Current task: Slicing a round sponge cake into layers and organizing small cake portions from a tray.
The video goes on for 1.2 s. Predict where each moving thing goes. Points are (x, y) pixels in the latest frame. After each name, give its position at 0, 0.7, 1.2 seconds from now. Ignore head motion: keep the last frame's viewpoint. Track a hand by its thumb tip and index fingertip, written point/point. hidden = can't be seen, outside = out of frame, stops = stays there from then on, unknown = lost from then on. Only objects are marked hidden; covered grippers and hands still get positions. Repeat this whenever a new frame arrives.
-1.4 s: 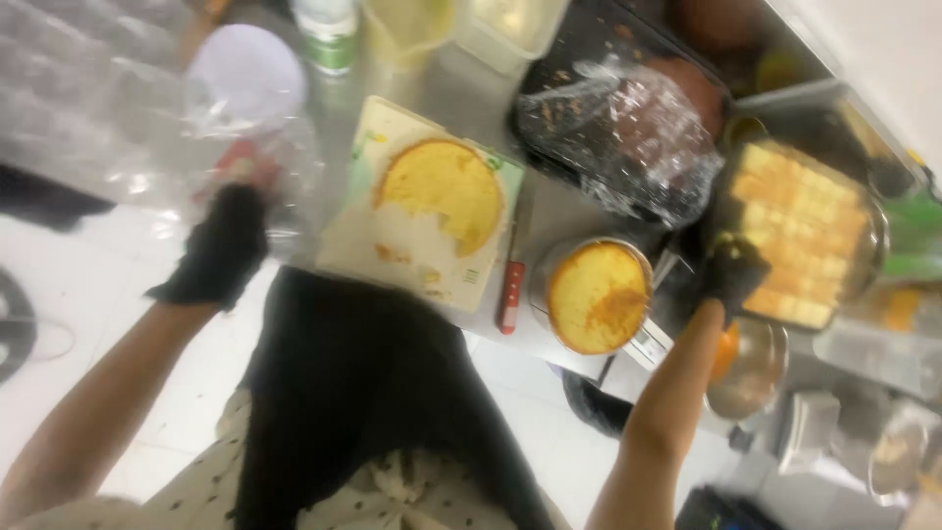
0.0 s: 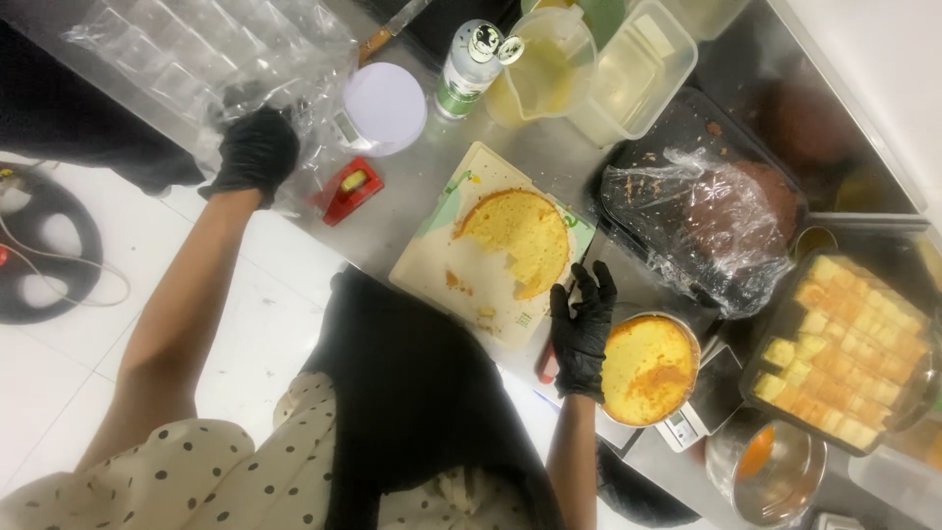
clear plastic sheet: (277, 130) (326, 154) (364, 160)
left hand: (281, 132)/(280, 127) (392, 215)/(381, 204) (472, 233)/(482, 192)
right hand: (555, 291)/(579, 267) (534, 300)/(551, 280) (481, 242)/(513, 213)

